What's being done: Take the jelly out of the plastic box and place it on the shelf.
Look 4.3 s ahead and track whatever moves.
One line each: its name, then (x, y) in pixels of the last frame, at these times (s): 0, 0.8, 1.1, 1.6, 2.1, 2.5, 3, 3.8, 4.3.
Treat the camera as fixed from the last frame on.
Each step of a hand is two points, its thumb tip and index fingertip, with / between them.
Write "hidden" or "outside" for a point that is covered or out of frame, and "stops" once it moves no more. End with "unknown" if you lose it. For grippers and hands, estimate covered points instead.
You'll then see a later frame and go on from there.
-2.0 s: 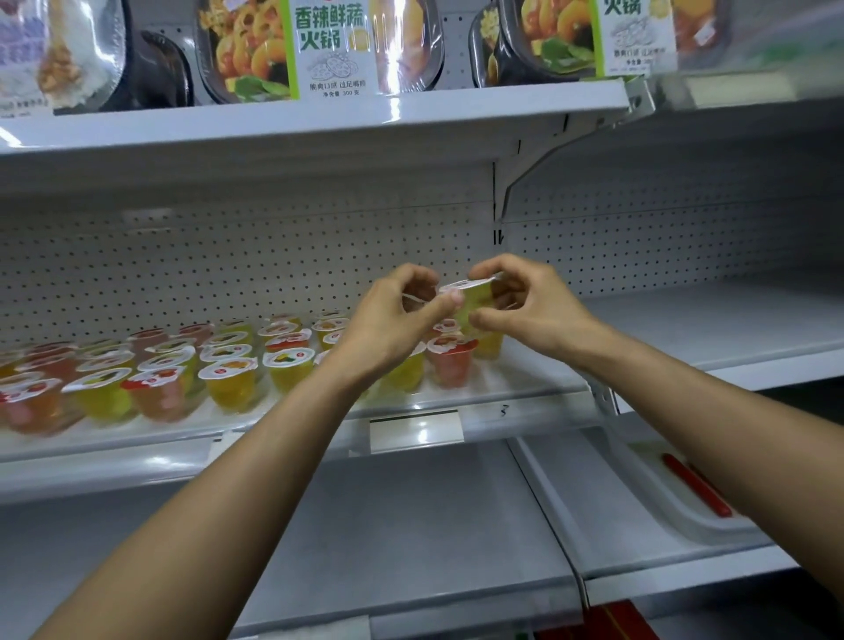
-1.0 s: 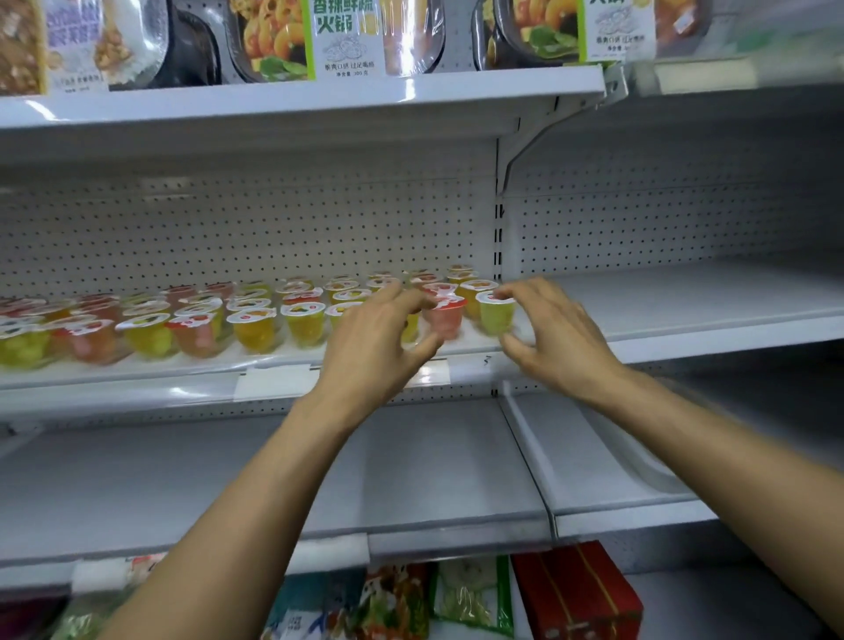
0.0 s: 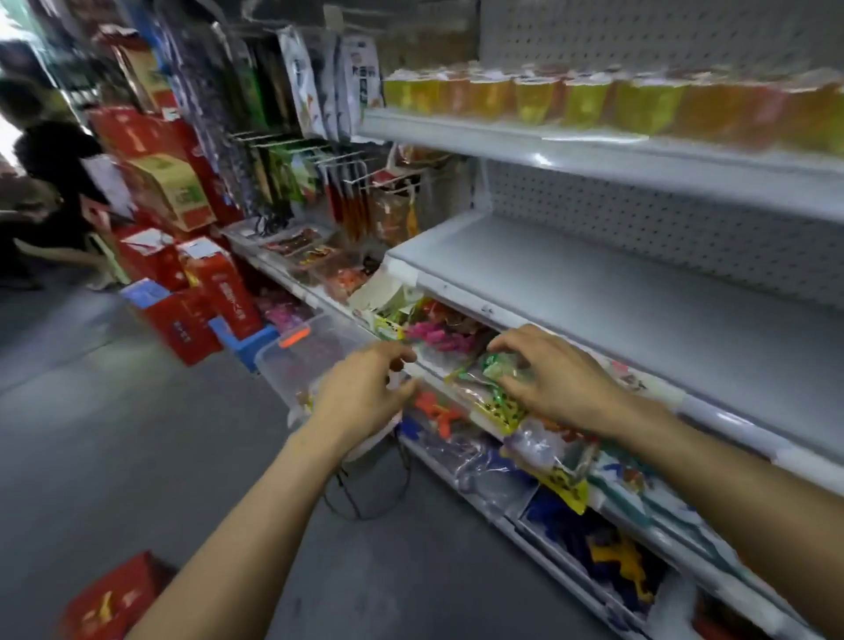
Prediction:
orange jelly cup: hidden hidden hidden (311, 411) (320, 386) (327, 365) (481, 340) hidden hidden
red jelly cup: hidden (358, 377) (356, 378) (353, 379) (350, 380) (370, 361) (549, 355) hidden hidden
left hand: (422, 378)/(417, 354) (309, 372)/(306, 374) (326, 401)/(308, 394) (324, 413)/(310, 402) (327, 384)/(323, 380) (333, 380)/(335, 359) (502, 363)/(501, 330) unknown
right hand: (495, 374)/(486, 346) (350, 369)/(347, 364) (376, 401)/(370, 401) (377, 411)/(374, 414) (345, 371)/(344, 372) (364, 359)/(374, 352) (537, 352)/(544, 334) unknown

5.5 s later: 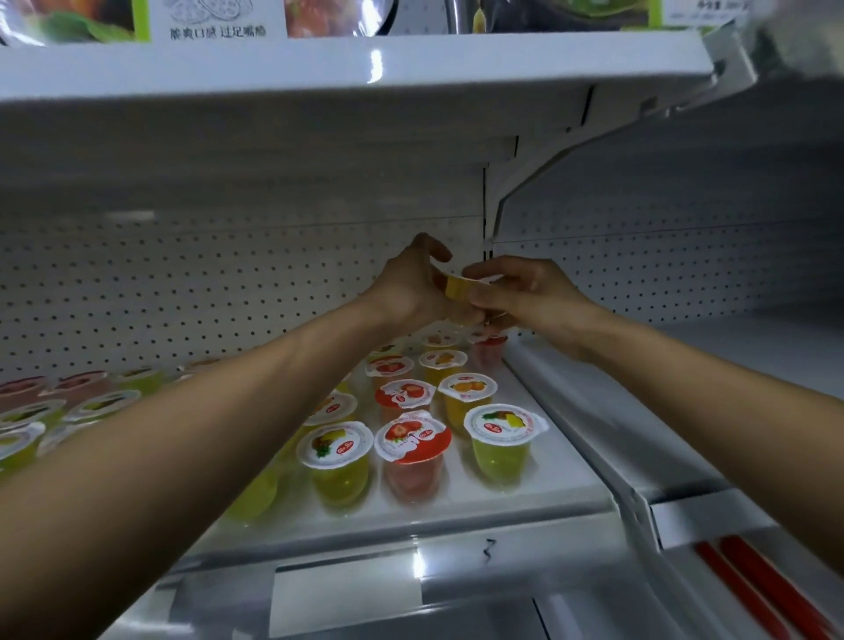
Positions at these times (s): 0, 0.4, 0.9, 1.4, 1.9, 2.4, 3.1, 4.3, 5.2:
orange jelly cup: (466, 290) (505, 362) (502, 363) (529, 400) hidden hidden hidden hidden hidden
left hand: (486, 312)/(455, 255) (457, 358)/(459, 359) (446, 360)/(454, 356) (419, 442)/(403, 360) outside unknown
right hand: (465, 291)/(462, 276) (498, 371)/(497, 346) (496, 377)/(495, 347) (541, 431)/(528, 372) outside outside unknown

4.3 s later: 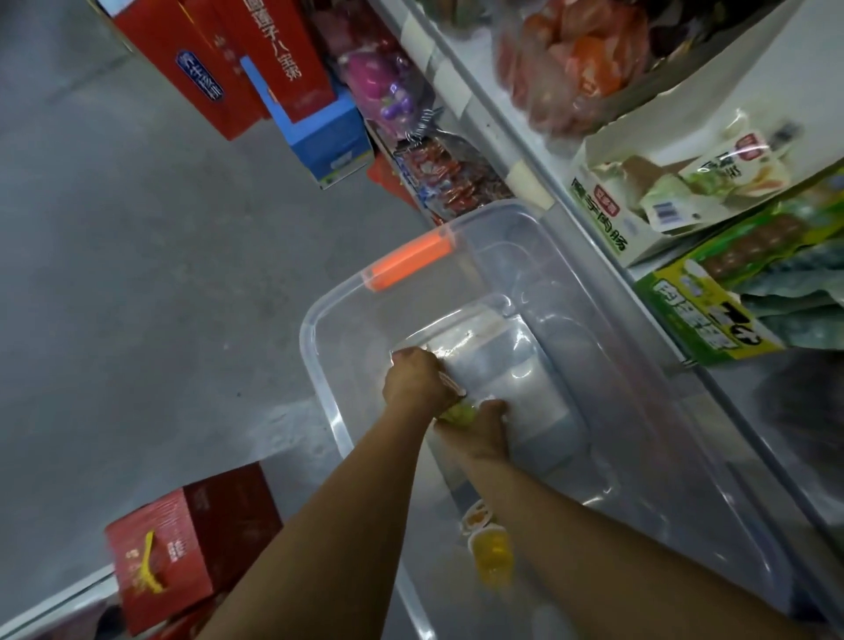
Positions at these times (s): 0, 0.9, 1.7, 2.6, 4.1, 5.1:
orange jelly cup: (442, 380) outside hidden hidden hidden hidden
green jelly cup: (460, 414) outside hidden hidden hidden hidden
left hand: (464, 389)/(435, 366) outside unknown
right hand: (443, 423)/(481, 408) outside unknown

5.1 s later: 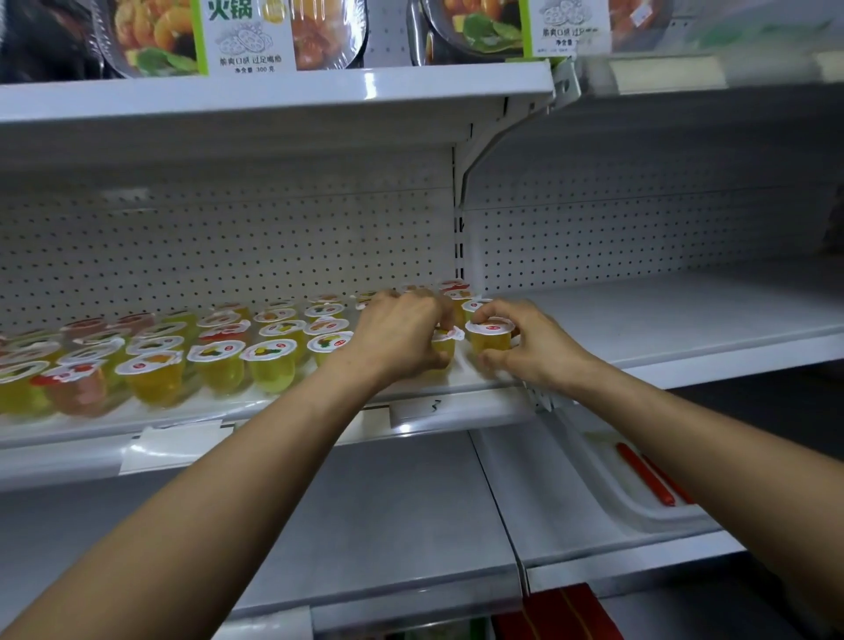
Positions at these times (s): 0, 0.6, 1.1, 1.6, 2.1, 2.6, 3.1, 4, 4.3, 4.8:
left hand: (449, 348)/(450, 316) (391, 473)/(378, 436) outside outside outside outside outside outside outside outside
right hand: (478, 357)/(470, 324) (492, 450)/(476, 405) outside/(144, 639) outside outside outside outside outside outside outside

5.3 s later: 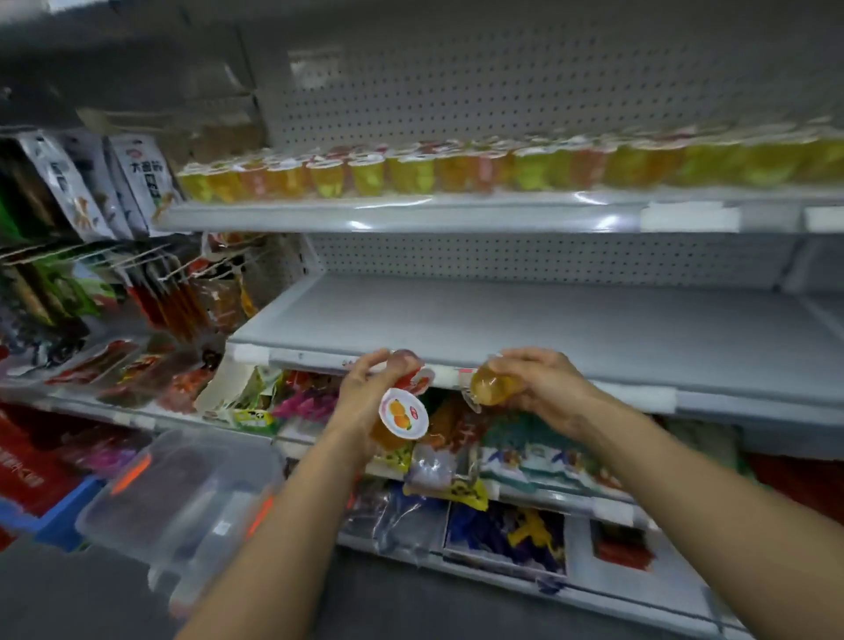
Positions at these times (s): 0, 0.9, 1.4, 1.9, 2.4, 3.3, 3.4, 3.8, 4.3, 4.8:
red jelly cup: (410, 373) outside outside outside outside outside outside outside stops
orange jelly cup: (492, 385) outside outside outside stops
orange jelly cup: (400, 417) outside outside outside outside outside outside outside outside outside
left hand: (413, 363)/(398, 354) outside outside outside outside outside outside outside outside outside
right hand: (484, 364)/(490, 360) outside outside outside outside outside outside outside outside outside

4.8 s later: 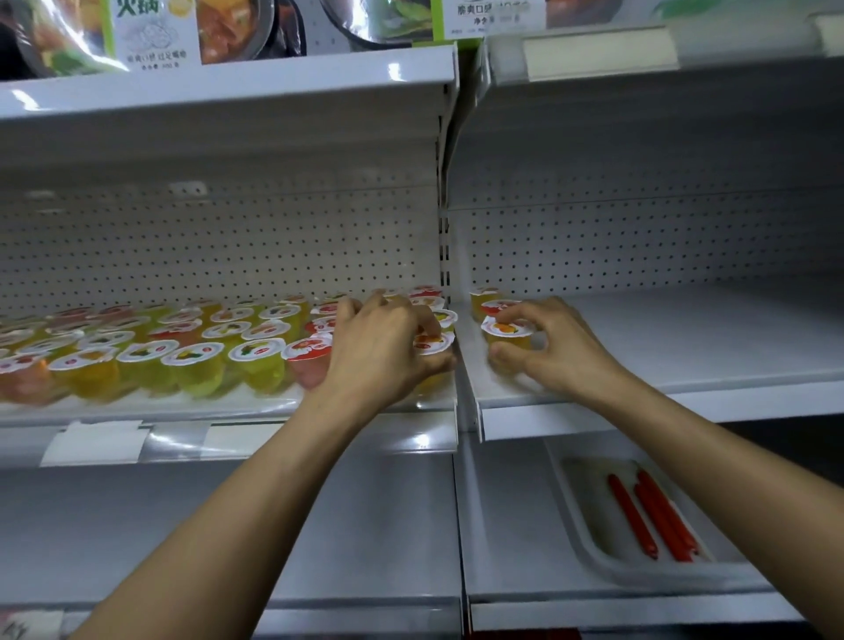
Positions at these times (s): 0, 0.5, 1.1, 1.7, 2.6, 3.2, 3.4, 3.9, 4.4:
orange jelly cup: (508, 343) (480, 355) hidden hidden hidden hidden hidden hidden hidden
left hand: (462, 348)/(437, 325) (192, 454)/(181, 422) outside outside outside outside outside outside outside
right hand: (493, 346)/(492, 318) (308, 412)/(303, 379) outside outside outside outside outside outside outside

